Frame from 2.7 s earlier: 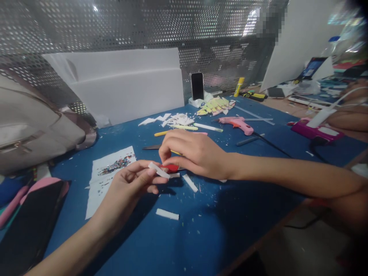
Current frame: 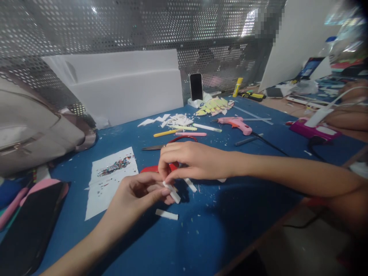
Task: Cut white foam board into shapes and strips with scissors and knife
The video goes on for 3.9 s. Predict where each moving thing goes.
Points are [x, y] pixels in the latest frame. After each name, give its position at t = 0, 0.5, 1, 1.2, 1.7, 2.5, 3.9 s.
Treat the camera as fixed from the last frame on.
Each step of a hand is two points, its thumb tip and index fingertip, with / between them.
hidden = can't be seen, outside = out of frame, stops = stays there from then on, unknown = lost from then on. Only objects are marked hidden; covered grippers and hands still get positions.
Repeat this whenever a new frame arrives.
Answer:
white foam strip: [172, 192] [158, 170] [155, 167] [157, 170] [165, 185] [150, 200] [148, 203]
white foam strip: [167, 215] [167, 215] [167, 215] [167, 215] [167, 215] [167, 211] [156, 174]
left hand: [175, 187]/[174, 187] [158, 168]/[157, 167] [156, 167]/[154, 165] [157, 169]/[156, 167] [167, 181]/[167, 176] [153, 187]/[149, 197] [155, 173]/[153, 174]
right hand: [166, 181]/[168, 181] [165, 163]/[170, 163] [168, 169]/[169, 168] [170, 151]/[170, 151] [182, 114]/[180, 114] [169, 222]/[175, 207] [164, 176]/[166, 177]

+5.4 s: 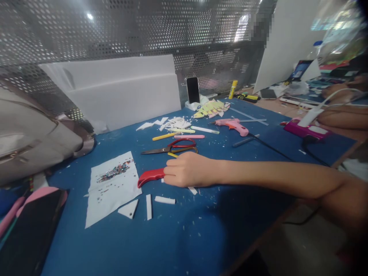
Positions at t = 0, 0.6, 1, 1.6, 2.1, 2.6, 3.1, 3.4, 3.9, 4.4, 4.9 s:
white foam strip: [163, 180] [163, 180] [162, 181] [161, 182] [161, 183] [160, 180] [161, 189] [155, 183] [153, 182] [144, 174] [144, 174]
right hand: [172, 173]/[175, 180] [171, 175]/[177, 178] [170, 181]/[169, 181] [163, 176]/[165, 176] [164, 181]/[164, 182] [165, 177]/[165, 178] [177, 183]/[178, 186] [176, 190]/[180, 189] [171, 191]/[172, 187] [160, 194]/[163, 189] [161, 194]/[164, 191]

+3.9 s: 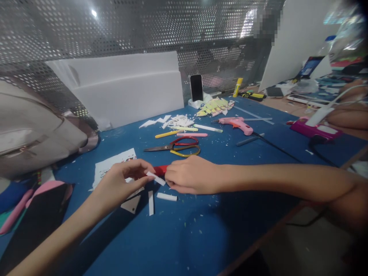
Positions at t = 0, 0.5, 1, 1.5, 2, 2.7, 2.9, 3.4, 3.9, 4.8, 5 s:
white foam strip: [156, 179] [147, 171] [147, 170] [147, 171] [148, 171] [149, 172] [149, 171] [148, 169] [147, 169] [147, 167] [150, 172]
left hand: [154, 176]/[152, 176] [146, 168]/[144, 167] [145, 170]/[143, 167] [146, 170]/[145, 169] [148, 169]/[146, 170] [147, 170]/[145, 169] [147, 170]/[145, 169] [146, 169]/[144, 168] [146, 170]/[145, 170] [146, 169]/[144, 169] [149, 173]/[149, 174]
right hand: [173, 188]/[174, 184] [162, 190]/[165, 186] [163, 191]/[167, 188] [166, 184]/[169, 182] [166, 190]/[169, 189] [164, 196]/[166, 194] [163, 196]/[166, 194] [166, 187]/[168, 186] [162, 189]/[163, 187] [168, 176]/[170, 177] [172, 173]/[174, 174]

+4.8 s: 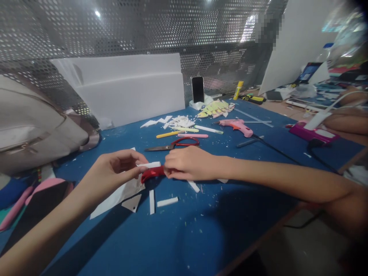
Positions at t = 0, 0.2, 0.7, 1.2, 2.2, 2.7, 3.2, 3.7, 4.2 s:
white foam strip: [149, 166] [152, 171] [174, 186] stops
white foam strip: [193, 186] [193, 186] [193, 186] [200, 182] [195, 187] [188, 182] [183, 180] [185, 179] [178, 167]
left hand: [148, 168]/[146, 168] [151, 172]/[150, 173] [178, 181]/[187, 179] [189, 180]/[189, 182] [194, 188]/[184, 181] [184, 182]/[183, 177] [179, 182]/[177, 182] [183, 181]/[180, 181] [174, 169]/[172, 170]
right hand: [169, 175]/[171, 176] [173, 173]/[175, 174] [184, 156]/[185, 159] [211, 172]/[209, 173] [196, 181]/[197, 184] [194, 169]/[193, 171] [189, 173]/[186, 174] [186, 169]/[187, 171] [190, 158]/[191, 165]

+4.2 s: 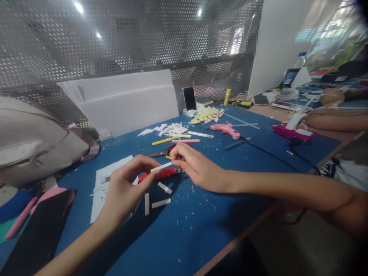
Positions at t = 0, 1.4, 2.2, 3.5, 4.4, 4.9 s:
white foam strip: [164, 188] [164, 188] [164, 188] [164, 188] [164, 188] [168, 202]
white foam strip: [162, 167] [166, 189] [171, 194] [151, 184] [171, 185] [170, 185]
left hand: [163, 171]/[161, 171] [170, 188]/[163, 164] [175, 189]/[172, 173] [157, 183]/[153, 182] [134, 224]/[138, 202] unknown
right hand: [177, 160]/[177, 166] [168, 173]/[166, 175] [174, 177]/[174, 180] [153, 183]/[153, 179] [178, 194]/[170, 191] [180, 210]/[169, 206]

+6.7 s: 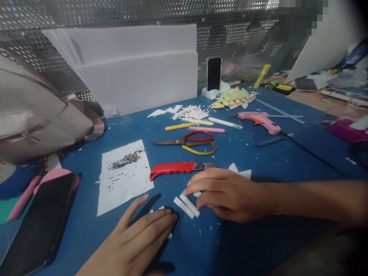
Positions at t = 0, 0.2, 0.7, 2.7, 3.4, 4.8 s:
white foam strip: [166, 221] [166, 210] [165, 212] hidden [174, 222] [170, 225]
white foam strip: [190, 205] [190, 204] [191, 205] [194, 206] [195, 212] [195, 212]
left hand: outside/[176, 231] outside/[179, 230] [160, 242]/[170, 217] unknown
right hand: [210, 208]/[199, 208] [210, 212]/[199, 210] [207, 217]/[192, 208] [204, 232]/[193, 210] [180, 237]/[170, 206] [184, 242]/[171, 206]

